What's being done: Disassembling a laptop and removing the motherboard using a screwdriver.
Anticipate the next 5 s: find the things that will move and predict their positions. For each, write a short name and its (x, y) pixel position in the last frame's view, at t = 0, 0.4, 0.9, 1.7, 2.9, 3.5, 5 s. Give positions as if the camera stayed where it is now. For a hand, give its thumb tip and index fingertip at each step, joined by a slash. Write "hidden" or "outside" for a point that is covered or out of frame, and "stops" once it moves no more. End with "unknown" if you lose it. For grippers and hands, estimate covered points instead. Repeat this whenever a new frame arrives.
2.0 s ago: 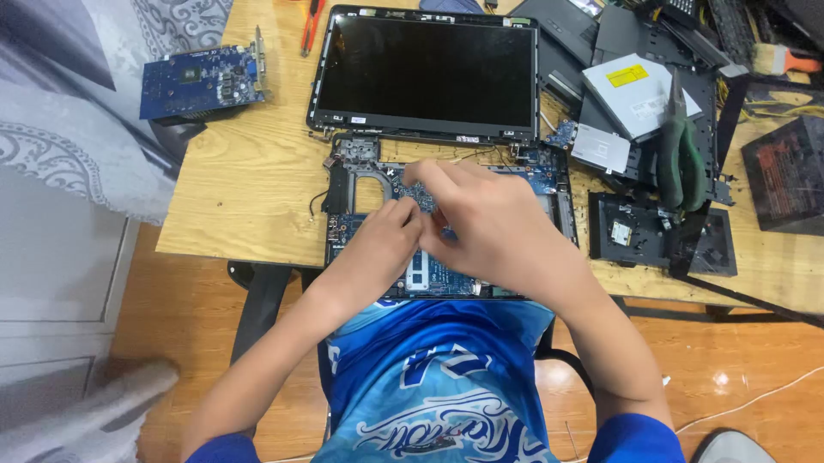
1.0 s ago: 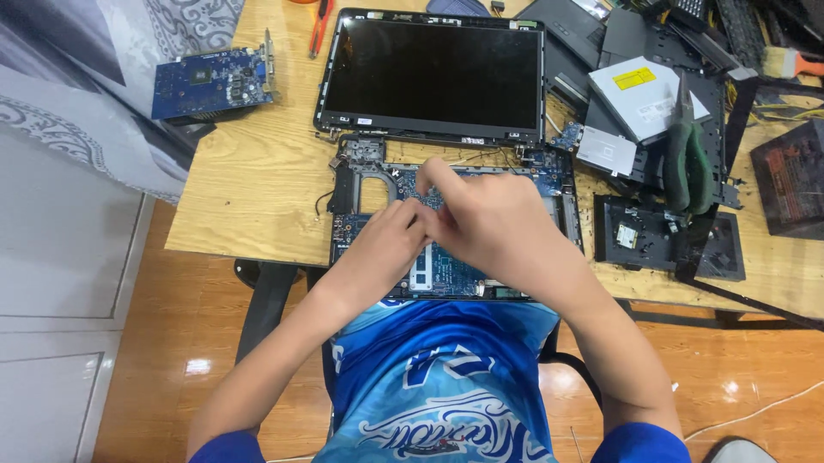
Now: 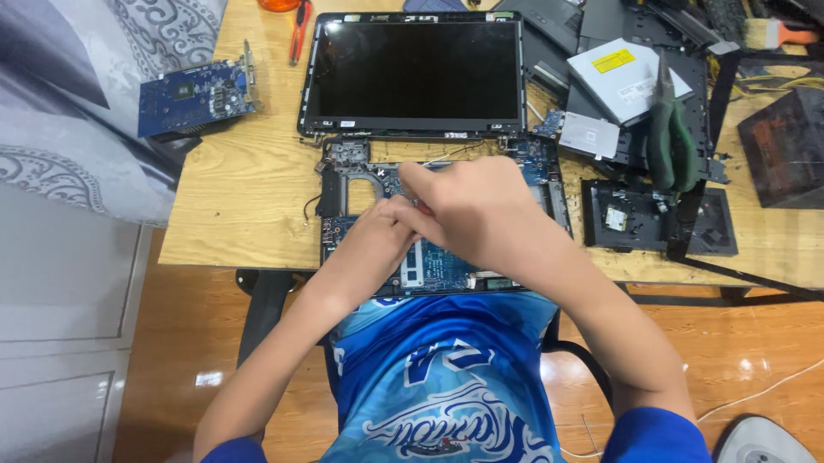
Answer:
red-handled screwdriver: hidden hidden hidden (424, 208) (423, 211) (428, 215) (556, 221)
left hand: (419, 240)/(425, 224) (418, 239)/(427, 215) (422, 241)/(426, 232) (420, 243)/(418, 230) (417, 242)/(417, 231) (417, 241)/(416, 228) (450, 236)/(470, 222)
right hand: (399, 210)/(424, 194) (397, 224)/(416, 205) (400, 221)/(418, 191) (411, 209)/(406, 179) (412, 213)/(403, 194) (415, 215)/(399, 179) (570, 204)/(558, 187)

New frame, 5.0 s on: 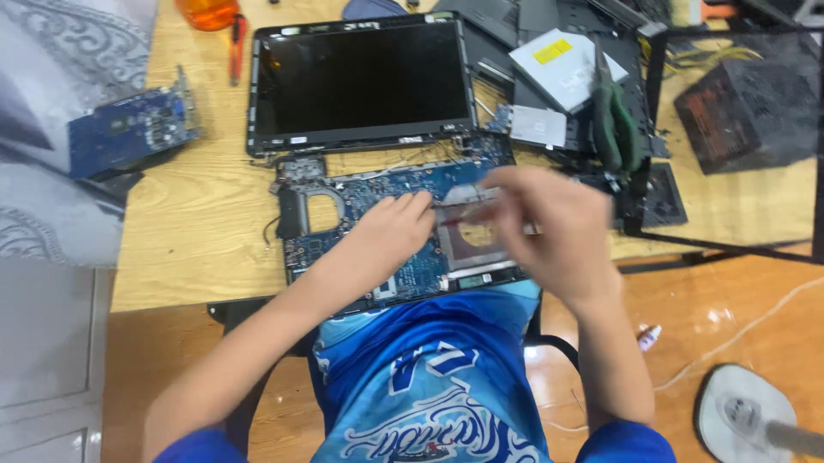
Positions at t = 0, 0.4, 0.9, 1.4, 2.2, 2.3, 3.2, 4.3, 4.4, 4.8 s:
red-handled screwdriver: (496, 212) (700, 229) (582, 193) (459, 242) (414, 249) (412, 248) (377, 248) (366, 271) hidden hidden
laptop base with blue motherboard: (407, 231) (407, 231) (407, 231) (411, 218) stops
left hand: (406, 239)/(424, 223) (543, 232)/(567, 218) (439, 244)/(444, 212) (333, 313)/(330, 281) (345, 306)/(354, 279) (347, 305)/(354, 278) (369, 300)/(363, 278) (373, 291)/(371, 278) (374, 288)/(372, 274) (372, 292)/(371, 281)
right hand: (507, 194)/(492, 179) (770, 213)/(743, 216) (580, 201)/(602, 187) (456, 239)/(462, 225) (408, 244)/(415, 230) (404, 245)/(413, 230) (358, 260)/(359, 234) (349, 278)/(357, 260) (348, 264)/(376, 260) (353, 281)/(366, 260)

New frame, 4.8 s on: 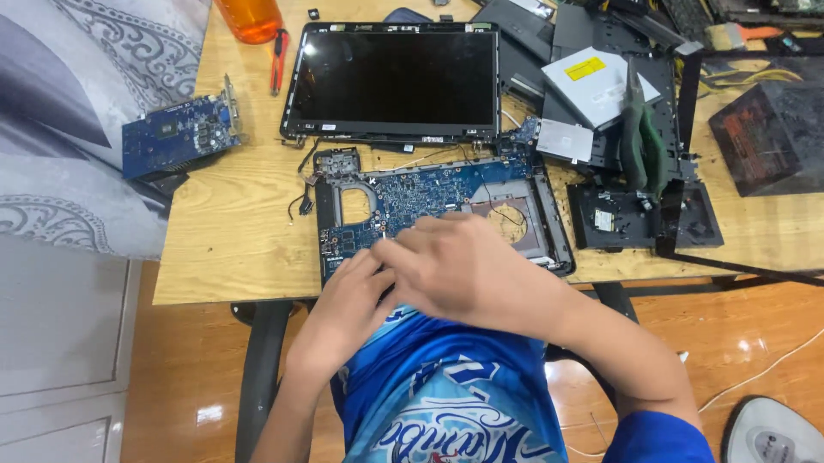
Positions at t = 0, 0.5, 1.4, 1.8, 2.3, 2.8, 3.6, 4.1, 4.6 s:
right hand: (394, 281)/(408, 261) (402, 279)/(407, 255) (401, 288)/(392, 254) (399, 297)/(395, 264) (406, 298)/(387, 263) (405, 295)/(394, 262) (404, 296)/(385, 256) (403, 295)/(399, 262) (409, 295)/(394, 257)

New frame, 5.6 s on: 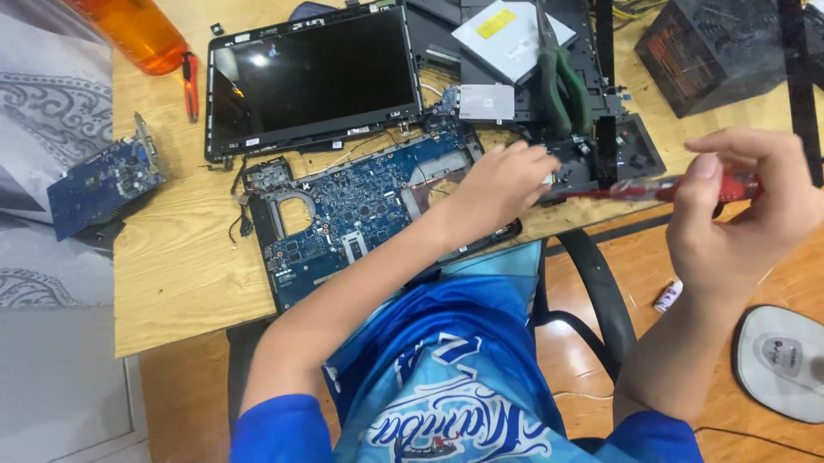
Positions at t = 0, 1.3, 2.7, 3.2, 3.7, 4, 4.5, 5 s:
red-handled screwdriver: (663, 189) (445, 227) (474, 185) (458, 186) stops
left hand: (546, 193)/(552, 177) (354, 282)/(320, 231) (356, 299)/(314, 239) (356, 301)/(315, 241) (261, 260)/(275, 244) (291, 263)/(291, 236) (299, 266)/(293, 239) (306, 268)/(299, 243)
right hand: (714, 171)/(702, 165) (450, 239)/(436, 218) (467, 188)/(478, 187) (452, 189)/(463, 188) stops

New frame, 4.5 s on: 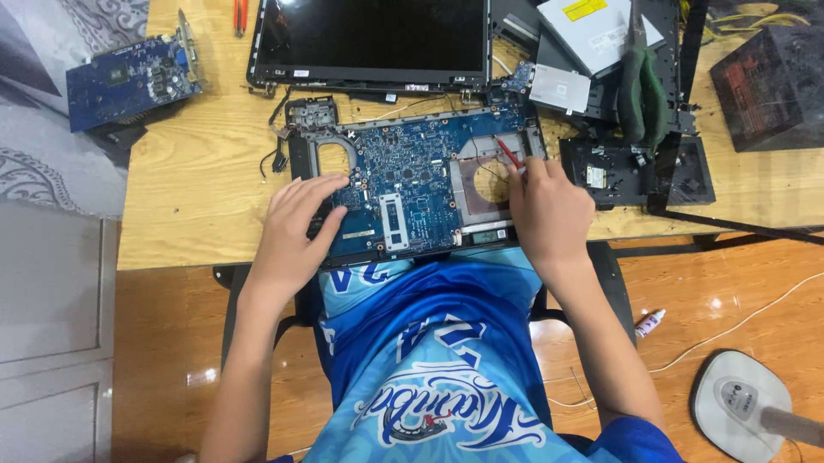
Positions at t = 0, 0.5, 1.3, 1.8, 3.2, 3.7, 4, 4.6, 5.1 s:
red-handled screwdriver: (518, 165) (521, 163) (524, 149) (536, 168) (471, 181) (538, 185) (538, 168) (541, 187) (515, 121)
laptop base with blue motherboard: (420, 184) (420, 183) (420, 183) (423, 189) (410, 202) (408, 203) (372, 219) (371, 222) (362, 219)
left hand: (344, 209)/(344, 181) (350, 213)/(348, 186) (351, 214)/(350, 193) (352, 214)/(353, 196) (341, 228)/(342, 212) (339, 231)/(336, 209) (301, 245)/(300, 223) (341, 217)/(335, 198) (441, 173)/(434, 170)
right hand: (512, 168)/(527, 172) (513, 167)/(526, 169) (525, 171)/(528, 148) (537, 185)/(540, 167) (475, 227)/(479, 188) (528, 197)/(550, 167) (517, 184)/(535, 159) (538, 182)/(523, 181) (506, 116)/(505, 117)

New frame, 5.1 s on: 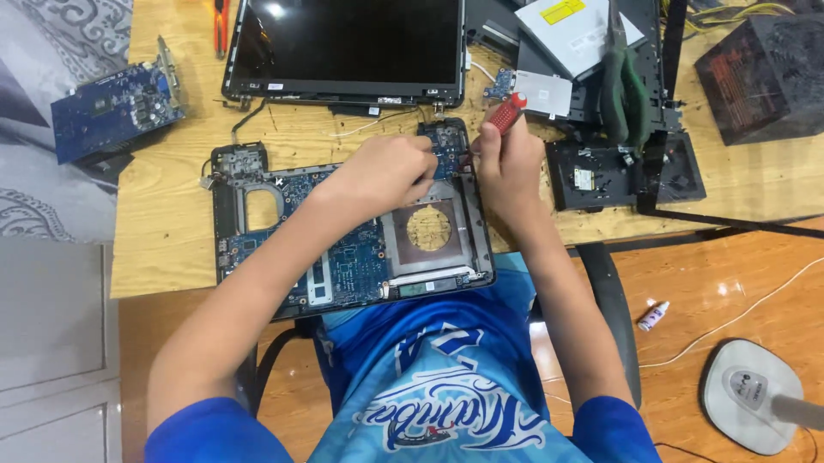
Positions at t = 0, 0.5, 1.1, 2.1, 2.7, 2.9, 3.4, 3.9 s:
laptop base with blue motherboard: (348, 233) (348, 230) (352, 232) (356, 228) (363, 224) (361, 220) (357, 229) (357, 228)
left hand: (425, 181)/(419, 178) (427, 183)/(417, 174) (466, 167)/(477, 152) (476, 171)/(477, 151) (468, 171)/(475, 154) (465, 173)/(478, 154) (456, 178)/(452, 165) (448, 182)/(448, 170)
right hand: (487, 121)/(487, 121) (490, 120)/(490, 123) (485, 127)/(485, 121) (469, 123)/(493, 117) (479, 118)/(487, 107) (483, 118)/(474, 82) (482, 118)/(483, 76) (483, 115)/(465, 68)

